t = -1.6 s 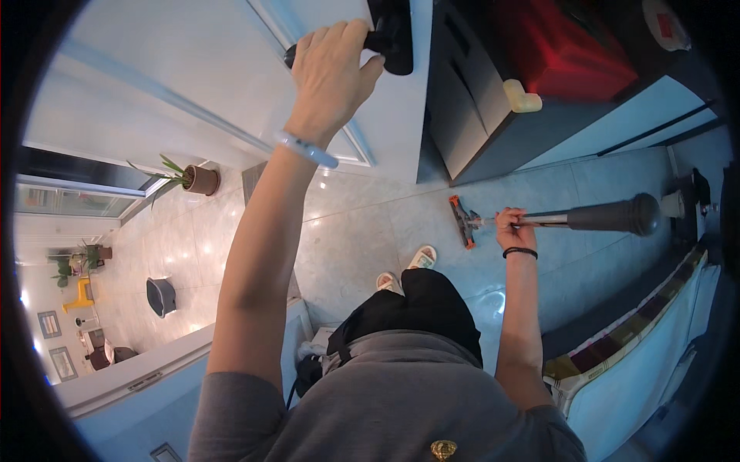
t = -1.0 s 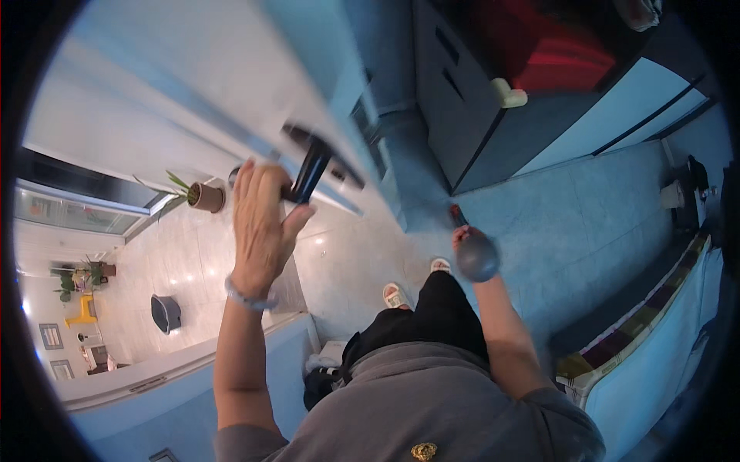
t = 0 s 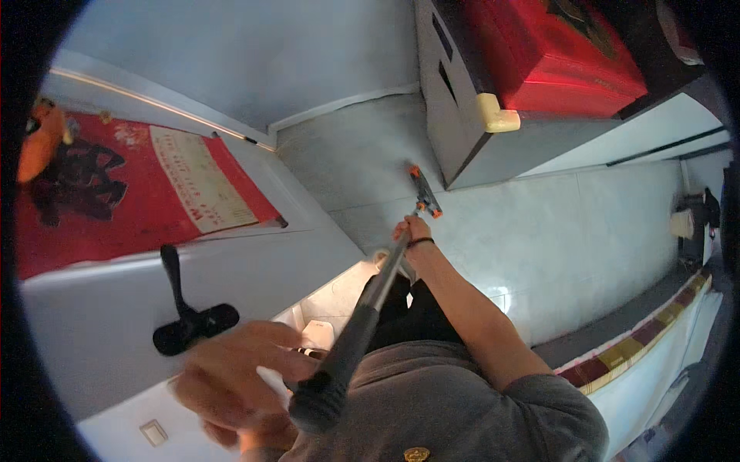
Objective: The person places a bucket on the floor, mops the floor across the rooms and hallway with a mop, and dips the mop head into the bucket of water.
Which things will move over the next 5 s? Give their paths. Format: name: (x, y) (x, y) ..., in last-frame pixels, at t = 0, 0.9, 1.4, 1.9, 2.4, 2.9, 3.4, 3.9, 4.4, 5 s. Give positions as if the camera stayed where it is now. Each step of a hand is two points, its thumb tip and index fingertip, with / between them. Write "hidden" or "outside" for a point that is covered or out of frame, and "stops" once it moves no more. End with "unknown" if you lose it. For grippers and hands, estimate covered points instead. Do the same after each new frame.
gray and orange sponge mop: (404, 241) (440, 232) (317, 180) (314, 136) (316, 52) (262, 93) (227, 141) (246, 213) (273, 206) (308, 255)
left hand: (229, 432)/(257, 414) (332, 244)/(327, 267) (132, 197)/(135, 216) (183, 99)/(181, 122) (223, 22)/(221, 37) (161, 82)/(161, 96) (145, 172)/(153, 178) (165, 298)/(174, 308) (232, 312)/(237, 314) (283, 391)/(282, 387)
right hand: (406, 216)/(407, 220) (445, 236)/(444, 238) (334, 200)/(337, 202) (355, 164)/(353, 167) (356, 85)/(356, 85) (295, 131)/(297, 134) (262, 161)/(263, 162) (273, 241)/(277, 241) (291, 236)/(293, 239) (313, 278)/(318, 278)

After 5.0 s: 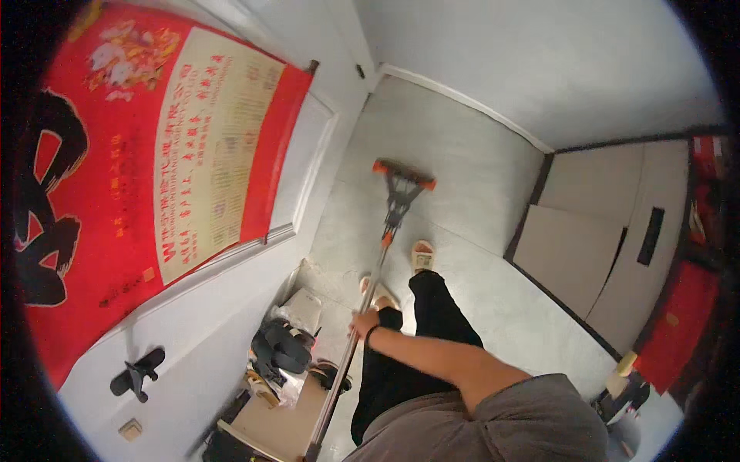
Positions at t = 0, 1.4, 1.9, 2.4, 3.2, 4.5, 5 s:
gray and orange sponge mop: (370, 296) (367, 339) (348, 303) (326, 375) (336, 373) (286, 406) (331, 405)
left hand: (314, 461)/(309, 452) (294, 449)/(290, 443) (321, 428)/(315, 424) outside (278, 460)/(274, 456) outside (175, 461)/outside
right hand: (356, 310)/(360, 310) (357, 338)/(363, 336) (340, 311)/(345, 313) (324, 388)/(332, 383) (326, 367)/(329, 366) (292, 398)/(295, 397) (322, 394)/(322, 401)

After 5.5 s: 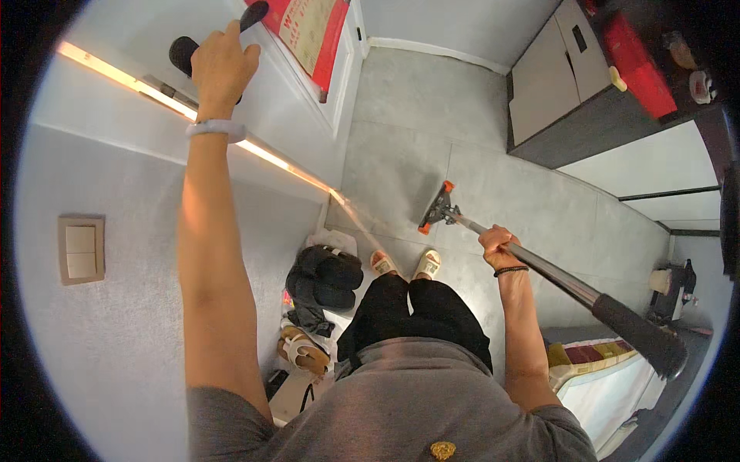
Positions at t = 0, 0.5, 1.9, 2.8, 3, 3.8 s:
gray and orange sponge mop: (491, 236) (519, 244) (471, 239) (412, 93) (370, 80) (399, 146)
white door with black handle and red poster: (277, 75) (321, 79) outside stops
left hand: (252, 44)/(239, 33) (372, 64)/(369, 28) (415, 241)/(426, 231) (344, 35)/(352, 34) (293, 16)/(305, 15) (340, 72)/(343, 71)
right hand: (498, 225)/(504, 235) (523, 231)/(521, 232) (486, 240)/(484, 243) (421, 129)/(416, 129) (360, 105)/(358, 106) (400, 162)/(400, 161)

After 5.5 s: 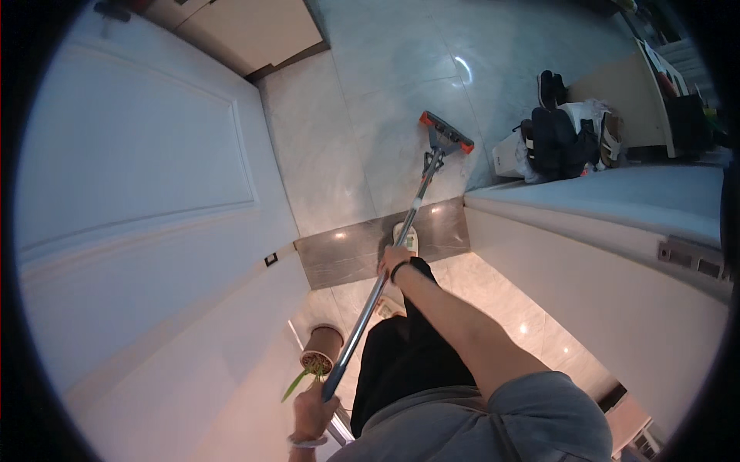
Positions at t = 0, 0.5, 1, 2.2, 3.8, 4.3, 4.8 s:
gray and orange sponge mop: (398, 248) (365, 362) (363, 324) (389, 400) (436, 430) (452, 377) (442, 448)
left hand: (337, 399)/(327, 394) outside (388, 422)/(382, 421) outside outside (460, 451)/(452, 450) outside
right hand: (386, 252)/(387, 257) (361, 377)/(363, 378) (368, 314)/(372, 314) (394, 398)/(397, 401) (441, 441)/(444, 441) (446, 363)/(449, 362) (434, 447)/(435, 448)

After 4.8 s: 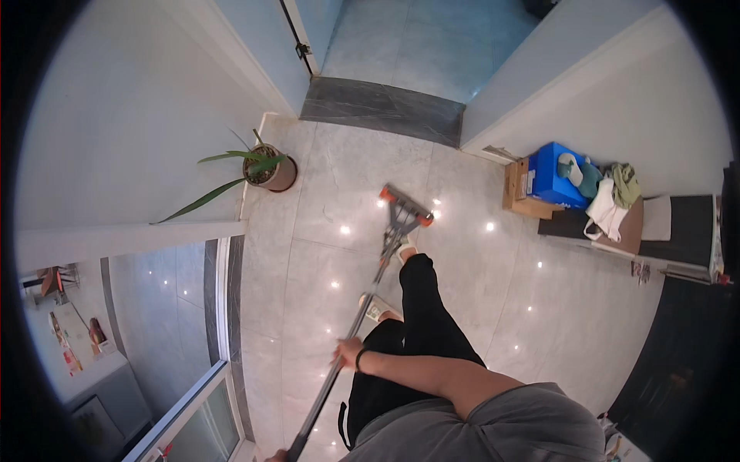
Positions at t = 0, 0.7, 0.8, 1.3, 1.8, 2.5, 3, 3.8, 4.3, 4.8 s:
gray and orange sponge mop: (356, 326) (446, 209) (438, 215) (340, 312) (304, 232) (305, 360) (299, 395) (333, 418) (344, 335) (394, 427)
left hand: (297, 461)/(291, 454) (342, 261)/(341, 255) (334, 290)/(332, 282) outside (339, 342)/(333, 339) outside outside outside (409, 451)/(399, 447) outside
right hand: (339, 338)/(340, 343) (451, 204)/(447, 203) (440, 210)/(437, 211) (334, 327)/(338, 330) (312, 219)/(314, 227) (315, 365)/(317, 367) (311, 401)/(314, 407) (352, 433)/(355, 433) (358, 316)/(360, 321) (406, 423)/(411, 420)

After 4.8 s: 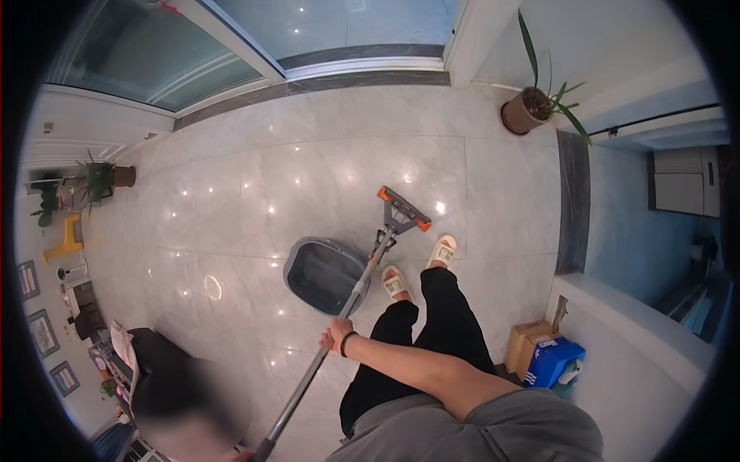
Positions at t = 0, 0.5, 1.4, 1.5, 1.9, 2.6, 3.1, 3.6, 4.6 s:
gray and orange sponge mop: (347, 310) (405, 194) (377, 317) (380, 347) (420, 411) (441, 404) (460, 285) (399, 425) (474, 317)
left hand: outside/(263, 457) (388, 342)/(376, 338) (431, 444)/(424, 440) (428, 461)/(422, 457) outside outside (463, 394)/(454, 389) outside (440, 427)/(432, 424)
right hand: (333, 317)/(334, 320) (398, 199)/(397, 206) (374, 321)/(377, 318) (379, 346)/(382, 343) (421, 409)/(423, 409) (439, 421)/(440, 417) (444, 270)/(443, 279) (391, 444)/(392, 444) (460, 312)/(468, 305)

